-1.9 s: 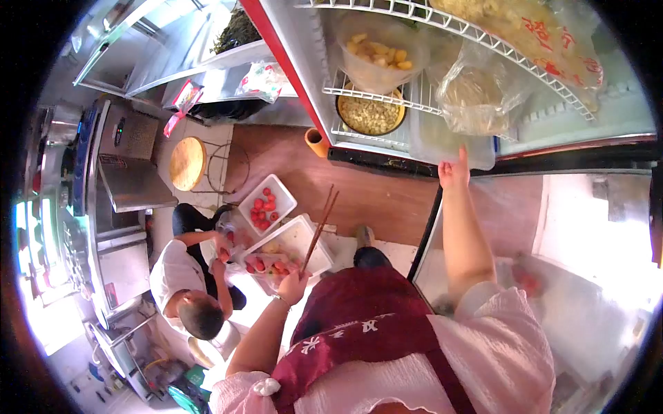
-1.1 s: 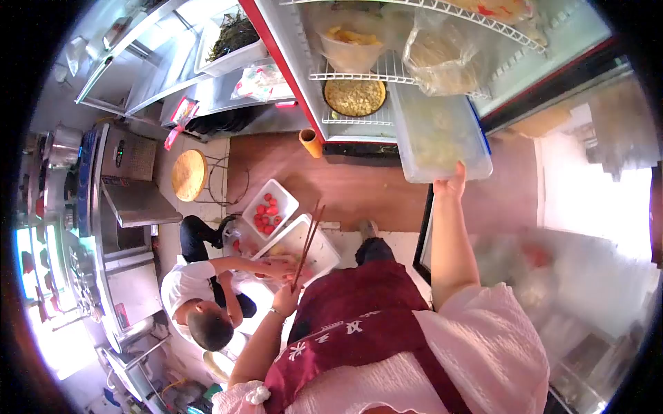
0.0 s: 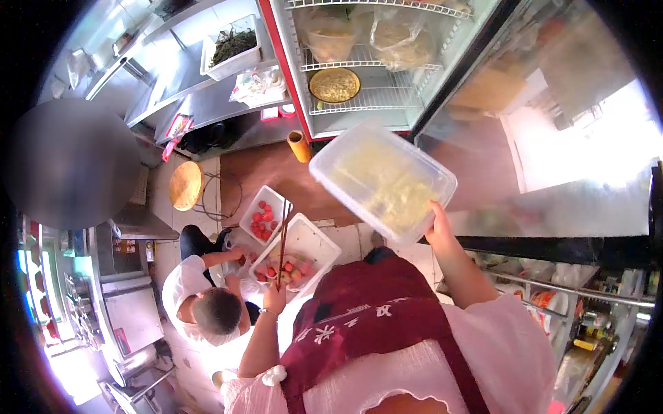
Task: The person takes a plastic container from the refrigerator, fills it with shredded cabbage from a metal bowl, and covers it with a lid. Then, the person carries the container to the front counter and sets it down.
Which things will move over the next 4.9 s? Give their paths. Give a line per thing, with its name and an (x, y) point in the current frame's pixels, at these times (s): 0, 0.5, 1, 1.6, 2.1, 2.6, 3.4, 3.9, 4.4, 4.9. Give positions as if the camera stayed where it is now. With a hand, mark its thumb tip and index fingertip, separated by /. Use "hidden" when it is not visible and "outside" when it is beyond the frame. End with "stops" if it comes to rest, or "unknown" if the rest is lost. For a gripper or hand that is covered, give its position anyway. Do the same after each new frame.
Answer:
clear plastic container: (382, 186) (343, 255) (320, 332) (316, 389) (356, 409) outside outside outside outside outside
clear plastic lid: (382, 183) (344, 254) (318, 341) (317, 406) outside outside outside outside outside outside
pair of long wooden chopsticks: (283, 246) (297, 324) (338, 396) outside outside outside outside outside outside outside
left hand: (284, 283)/(282, 285) (312, 343)/(315, 344) (360, 393)/(363, 390) outside outside outside outside outside outside outside
right hand: (431, 201)/(426, 197) (402, 243)/(394, 238) (346, 313)/(339, 312) (292, 408)/(291, 400) outside outside outside outside outside outside

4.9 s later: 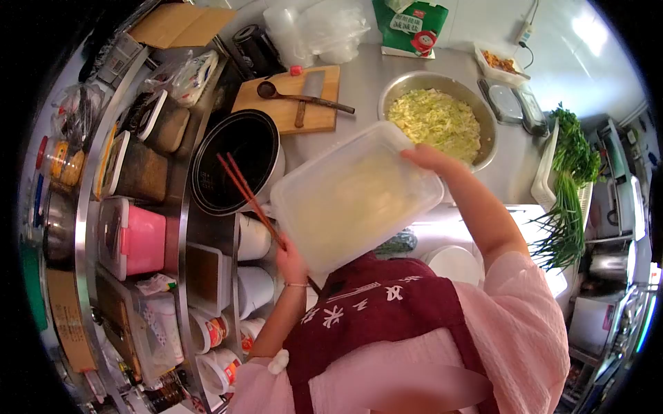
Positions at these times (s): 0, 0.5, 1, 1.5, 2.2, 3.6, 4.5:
clear plastic container: (355, 198) (364, 168) (353, 164) (349, 167) stops
clear plastic lid: (355, 195) (364, 165) (350, 160) (322, 148) (222, 164) (238, 164) (238, 164)
pair of long wooden chopsticks: (261, 213) (278, 149) (277, 139) (212, 198) (195, 252) (227, 146) hidden
large metal bowl: (437, 121) (452, 110) (447, 110) stops
shredded cabbage: (435, 124) (449, 113) stops
left hand: (285, 234)/(292, 237) (286, 172)/(288, 183) (274, 169)/(277, 165) (223, 222)/(230, 217) (203, 263)/(210, 260) (217, 168)/(213, 162) (261, 125)/(263, 117)
right hand: (402, 155)/(411, 156) (414, 147)/(425, 154) (404, 147)/(418, 151) (394, 127)/(391, 135) (245, 140)/(247, 147) (372, 229)/(378, 231) (481, 133)/(479, 134)

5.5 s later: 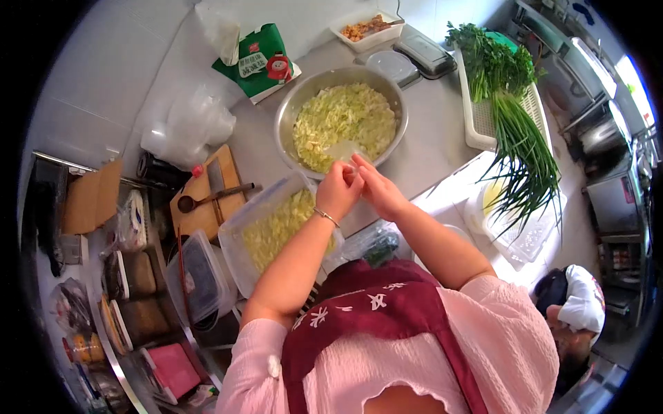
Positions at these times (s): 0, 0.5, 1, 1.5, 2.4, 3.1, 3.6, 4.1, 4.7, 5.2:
left hand: (361, 174)/(349, 173) (335, 167)/(330, 169) (335, 181)/(333, 181) (339, 186)/(339, 186) (342, 191)/(338, 185) (339, 167)/(333, 160) (343, 176)/(339, 177) (351, 177)/(345, 180) (357, 188)/(351, 189) (333, 155)/(324, 148)
right hand: (363, 168)/(355, 158) (373, 205)/(368, 172) (393, 229)/(387, 226) (391, 275)/(388, 271) (340, 170)/(329, 161) (329, 142)/(331, 153) (347, 124)/(334, 136) (352, 110)/(339, 118) (339, 113)/(337, 113) (322, 138)/(328, 118)

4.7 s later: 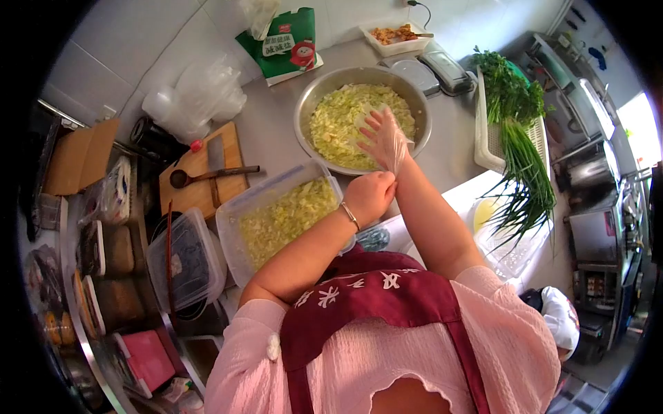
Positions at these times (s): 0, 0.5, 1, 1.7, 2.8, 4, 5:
clear plastic container: (282, 219) (282, 219) (282, 219) (282, 219) (292, 230) (280, 217) (276, 215)
large metal bowl: (363, 120) (363, 120) (363, 120) (363, 120) (368, 132) (381, 143) (382, 144)
shredded cabbage: (356, 124) (356, 124) (356, 124) (356, 124) (356, 124) (356, 124) (378, 150)
left hand: (394, 186)/(387, 186) (377, 149)/(369, 140) (386, 167)/(384, 166) (370, 190)/(369, 190) (303, 301)/(295, 292) (289, 261)/(283, 257) (290, 254)/(282, 252)
right hand: (383, 110)/(373, 110) (352, 131)/(361, 113) (354, 122)/(357, 117) (355, 102)/(334, 99) (404, 175)/(406, 173) (410, 194)/(402, 183) (367, 170)/(354, 157)

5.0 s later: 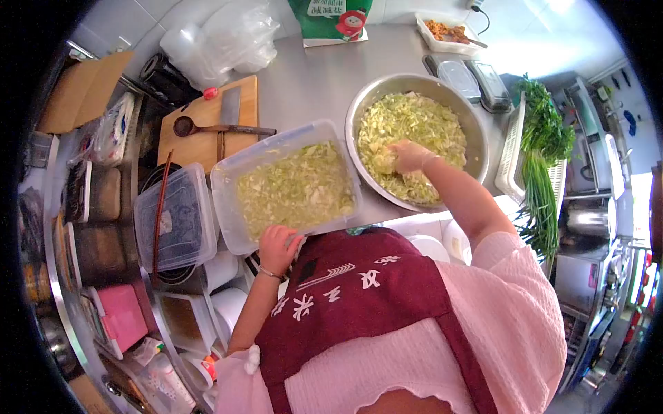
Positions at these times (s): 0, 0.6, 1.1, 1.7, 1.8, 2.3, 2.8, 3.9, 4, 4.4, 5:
left hand: (301, 238)/(293, 235) (300, 240)/(294, 235) (246, 241)/(245, 232) outside outside outside (244, 294)/(248, 250) (258, 256)/(265, 236) (255, 254)/(262, 235) (241, 251)/(249, 235) (236, 250)/(243, 239)
right hand: (400, 166)/(388, 148) (421, 138)/(416, 109) (404, 147)/(399, 114) (309, 207)/(298, 179) (311, 203)/(295, 176) (433, 149)/(438, 128) (429, 138)/(436, 117) (422, 149)/(423, 128) (426, 146)/(427, 126) (434, 131)/(431, 112) (390, 136)/(381, 105)

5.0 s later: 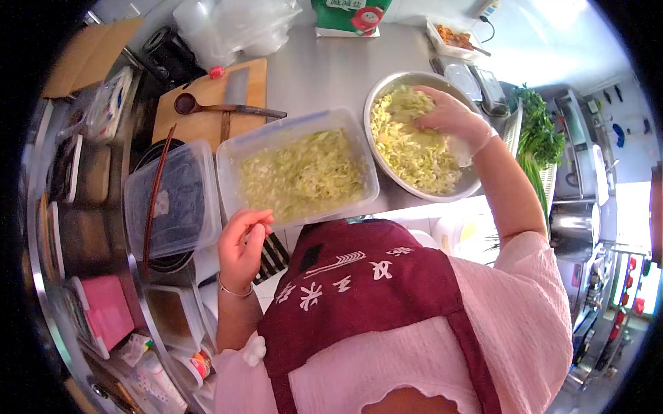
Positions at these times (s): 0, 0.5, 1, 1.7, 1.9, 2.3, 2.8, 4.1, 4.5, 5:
shredded cabbage: (416, 138) (416, 138) (416, 138) (417, 139) (420, 140) (416, 140) (344, 129) (407, 143) (412, 145) (424, 137)
left hand: (259, 227)/(268, 214) (254, 231)/(259, 220) (285, 209)/(291, 199) (291, 211)/(296, 201) (288, 210)/(296, 199) (284, 215)/(288, 204) (271, 224)/(275, 214) (403, 169)/(398, 169) (397, 168)/(386, 164) (382, 169)/(382, 167)
right hand: (418, 123)/(408, 94) (316, 172)/(313, 140) (433, 174)/(432, 145) (419, 171)/(414, 154) (425, 157)/(425, 142) (423, 147)/(426, 129) (342, 142)/(336, 108) (403, 92)/(409, 89) (381, 138)/(379, 122) (416, 153)/(409, 127)

